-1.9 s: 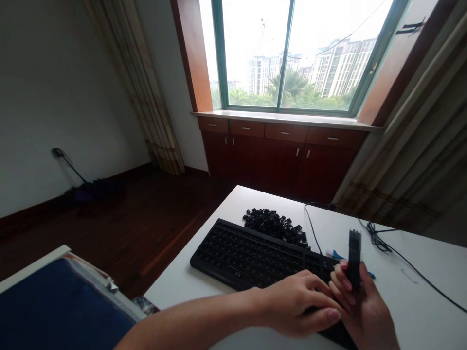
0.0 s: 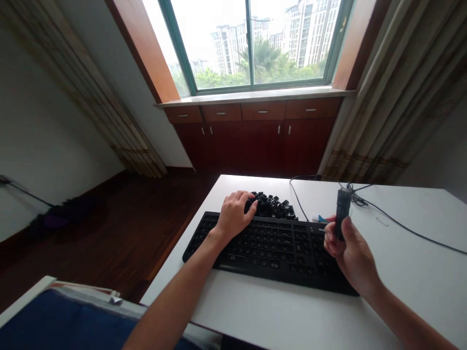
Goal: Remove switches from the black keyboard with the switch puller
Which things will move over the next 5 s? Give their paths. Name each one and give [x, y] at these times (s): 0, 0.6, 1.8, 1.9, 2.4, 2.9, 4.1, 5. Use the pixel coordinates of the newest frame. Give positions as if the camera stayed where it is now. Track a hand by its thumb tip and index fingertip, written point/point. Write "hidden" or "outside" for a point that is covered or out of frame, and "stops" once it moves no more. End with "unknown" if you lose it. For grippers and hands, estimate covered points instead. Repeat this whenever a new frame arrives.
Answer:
black switch puller: [341, 215] [340, 218] [338, 229] [332, 231] [295, 249] [296, 248] [367, 245] [354, 242]
left hand: [257, 203]/[256, 199] [305, 267]/[309, 260] [304, 267]/[313, 259] [303, 264]/[312, 254] [307, 258]/[313, 239] [303, 253]/[309, 234] [315, 290]/[328, 270] [317, 293]/[326, 271]
right hand: [344, 221]/[329, 221] [332, 224]/[325, 219] [327, 227]/[326, 237] [324, 233]/[321, 238] [304, 262]/[294, 245] [309, 264]/[299, 246] [349, 265]/[337, 256] [339, 261]/[332, 257]

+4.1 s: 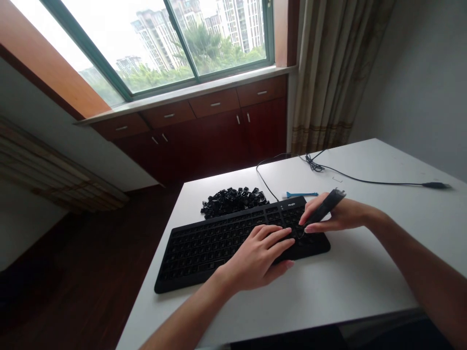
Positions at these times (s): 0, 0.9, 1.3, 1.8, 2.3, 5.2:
black switch puller: [323, 208] [313, 209] [305, 214] [305, 212] [294, 210] hidden
right hand: [313, 231]/[303, 227] [304, 231]/[300, 229] [298, 232]/[297, 229] [298, 231]/[295, 228] [293, 228]/[296, 227] unknown

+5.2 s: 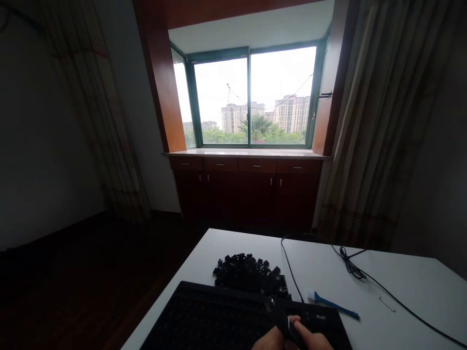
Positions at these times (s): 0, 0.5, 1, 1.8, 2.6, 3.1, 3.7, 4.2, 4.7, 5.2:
black switch puller: hidden hidden [313, 287] [325, 301] [334, 296] [351, 288] [352, 285] [370, 301] [372, 299] [368, 302]
black keycap: hidden hidden hidden [287, 342] [233, 272] hidden hidden hidden hidden hidden

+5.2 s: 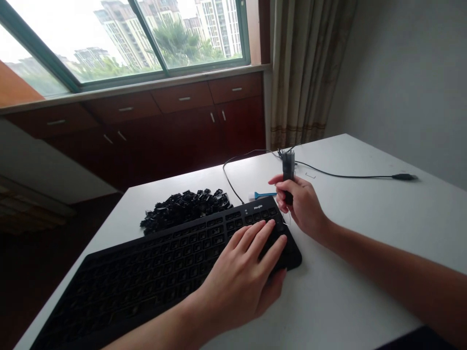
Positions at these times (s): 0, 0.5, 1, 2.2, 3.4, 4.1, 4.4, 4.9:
black switch puller: [288, 179] [290, 181] [287, 183] [267, 188] [266, 190] [274, 200] [277, 198] [275, 208]
left hand: [279, 273]/[287, 239] [279, 273]/[287, 239] [282, 275]/[287, 239] [280, 276]/[282, 244] [248, 233]/[251, 214] [256, 245]/[253, 215] [278, 268]/[263, 205] [291, 232]/[281, 225]
right hand: [277, 184]/[273, 183] [278, 187]/[275, 187] [274, 195]/[271, 193] [264, 194]/[259, 198] [264, 196]/[258, 211] [273, 204]/[262, 212] [277, 202]/[270, 218] [249, 215]/[255, 221]

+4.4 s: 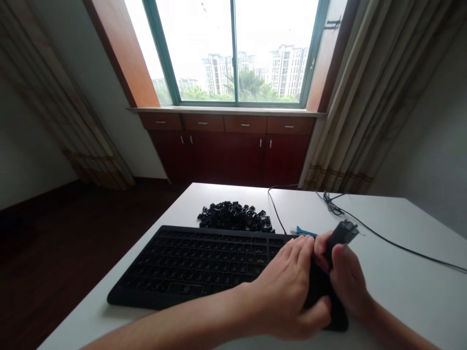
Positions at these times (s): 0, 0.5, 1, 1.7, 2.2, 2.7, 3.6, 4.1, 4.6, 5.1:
black switch puller: [337, 241] [331, 249] [338, 254] [342, 245] [348, 247] [369, 236] [366, 231] [358, 229] [358, 229] [356, 233]
black keycap: hidden hidden hidden hidden hidden hidden [328, 259] [252, 203] hidden hidden
left hand: [333, 312]/[321, 242] [354, 280]/[336, 269] [359, 288]/[334, 247] [346, 266]/[333, 243] [354, 275]/[338, 246] unknown
right hand: [338, 244]/[323, 257] [304, 246]/[304, 254] [313, 248]/[312, 260] [318, 235]/[312, 244] [321, 235]/[326, 258] [343, 222]/[351, 253] [365, 217]/[363, 238] [343, 221]/[348, 241] [342, 222]/[348, 241] [334, 226]/[337, 248]

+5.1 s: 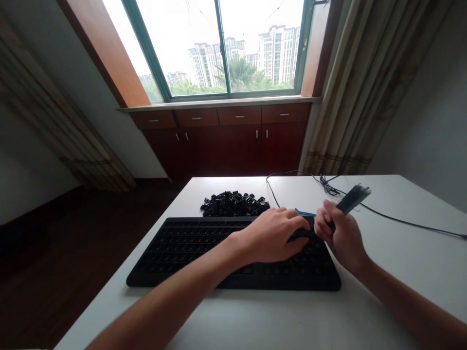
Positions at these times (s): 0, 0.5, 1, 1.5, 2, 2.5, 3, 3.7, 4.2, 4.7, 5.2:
black switch puller: [345, 206] [345, 204] [337, 207] [334, 209] [332, 206] [320, 216] [342, 209] [333, 209] [328, 208] [329, 204] [329, 209]
left hand: [307, 242]/[309, 232] [319, 299]/[326, 283] [320, 302]/[330, 283] [319, 301]/[328, 282] [318, 299]/[327, 283] [318, 300]/[325, 285] [316, 301]/[326, 284] [316, 306]/[324, 293] [318, 308]/[326, 292] [315, 305]/[327, 291] [317, 306]/[329, 289]
right hand: [326, 202]/[329, 222] [329, 201]/[325, 210] [324, 204]/[328, 218] [323, 206]/[327, 224] [316, 205]/[330, 227] [306, 227]/[319, 243] [329, 206]/[331, 225] [324, 204]/[326, 221] [319, 202]/[322, 220] [322, 202]/[320, 219] [318, 221]/[322, 221]

